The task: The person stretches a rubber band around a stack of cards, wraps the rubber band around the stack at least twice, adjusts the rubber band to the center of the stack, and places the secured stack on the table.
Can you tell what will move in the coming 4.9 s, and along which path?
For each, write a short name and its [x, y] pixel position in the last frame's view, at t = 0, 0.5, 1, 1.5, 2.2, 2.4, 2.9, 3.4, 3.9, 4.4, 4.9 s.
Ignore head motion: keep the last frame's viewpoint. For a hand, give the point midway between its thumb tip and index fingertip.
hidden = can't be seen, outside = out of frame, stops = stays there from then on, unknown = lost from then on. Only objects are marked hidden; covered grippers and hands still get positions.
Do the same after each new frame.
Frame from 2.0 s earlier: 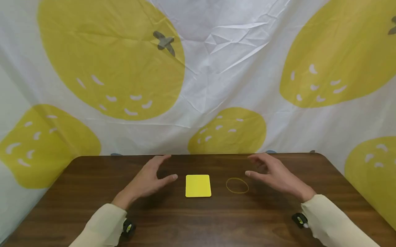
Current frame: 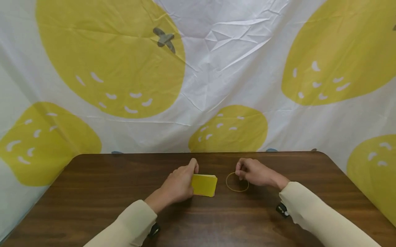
yellow-topped stack of square cards: [204, 185] [201, 187] [203, 187] [203, 186] [211, 182] [216, 185] [213, 166] [201, 148] [195, 139] [202, 154] [197, 154]
yellow rubber band: [237, 182] [242, 183] [241, 166] [246, 153] [227, 182] [226, 185] [223, 179] [216, 181] [211, 167] [221, 165] [254, 176]
left hand: [198, 177] [196, 181] [198, 184] [199, 184] [206, 186] [210, 187] [210, 170] [200, 155] [198, 146] [200, 159] [195, 159]
right hand: [237, 170] [241, 178] [245, 158] [239, 152] [222, 180] [221, 182] [224, 187] [224, 202] [232, 167] [227, 168] [235, 167]

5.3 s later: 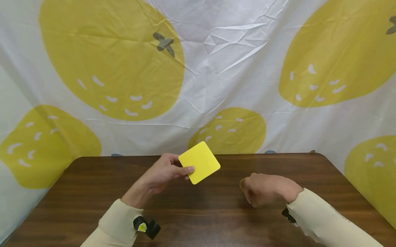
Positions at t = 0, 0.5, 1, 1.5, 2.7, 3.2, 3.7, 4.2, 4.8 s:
yellow-topped stack of square cards: [199, 163] [202, 167] [204, 167] [204, 169] [196, 166] [191, 164] [192, 165] [199, 171] [215, 187]
yellow rubber band: [242, 185] [238, 194] [235, 207] [234, 214] [235, 215] [234, 184] [241, 169] [233, 179] [227, 184]
left hand: [196, 167] [199, 171] [201, 172] [200, 173] [194, 170] [189, 168] [190, 169] [196, 174] [210, 188]
right hand: [251, 194] [239, 200] [238, 206] [228, 205] [235, 205] [237, 178] [236, 162] [229, 173] [222, 181]

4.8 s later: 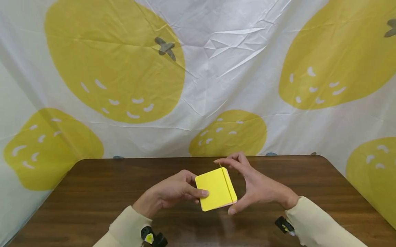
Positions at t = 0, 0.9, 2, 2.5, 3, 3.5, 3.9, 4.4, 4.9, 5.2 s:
yellow-topped stack of square cards: [216, 189] [199, 156] [196, 153] [195, 152] [191, 148] [192, 149] [205, 170] [218, 190] [223, 192] [223, 191]
yellow rubber band: [227, 186] [220, 189] [211, 182] [210, 179] [217, 180] [223, 181] [227, 186] [232, 190] [230, 186] [230, 186]
left hand: [210, 189] [198, 160] [196, 157] [194, 156] [192, 152] [192, 152] [199, 171] [205, 181] [209, 185] [209, 184]
right hand: [222, 182] [222, 216] [216, 195] [215, 197] [221, 188] [224, 183] [228, 193] [226, 189] [222, 189] [222, 188]

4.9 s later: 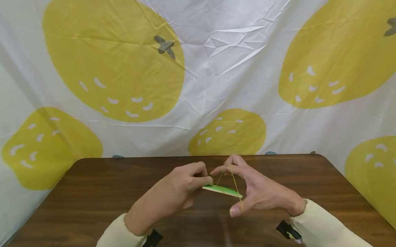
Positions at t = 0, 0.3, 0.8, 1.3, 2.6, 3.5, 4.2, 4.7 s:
yellow-topped stack of square cards: [222, 191] [223, 190] [223, 187] [222, 180] [213, 178] [210, 178] [214, 182] [215, 183]
yellow rubber band: [230, 185] [229, 185] [227, 182] [221, 178] [215, 178] [212, 178] [215, 182] [216, 183]
left hand: [209, 184] [209, 183] [209, 181] [209, 177] [208, 179] [204, 168] [207, 171] [207, 172]
right hand: [221, 187] [221, 186] [220, 179] [218, 175] [220, 171] [220, 167] [217, 169] [217, 169]

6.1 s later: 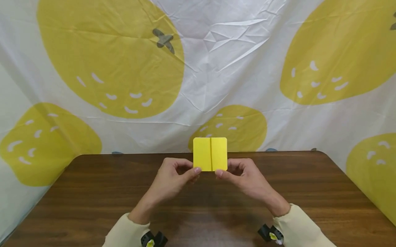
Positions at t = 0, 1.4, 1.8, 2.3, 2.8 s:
yellow-topped stack of square cards: [210, 154] [213, 160] [210, 166] [202, 172] [202, 174]
yellow rubber band: [211, 154] [213, 160] [210, 166] [202, 172] [202, 174]
right hand: [217, 170] [224, 160] [221, 164] [211, 170] [211, 172]

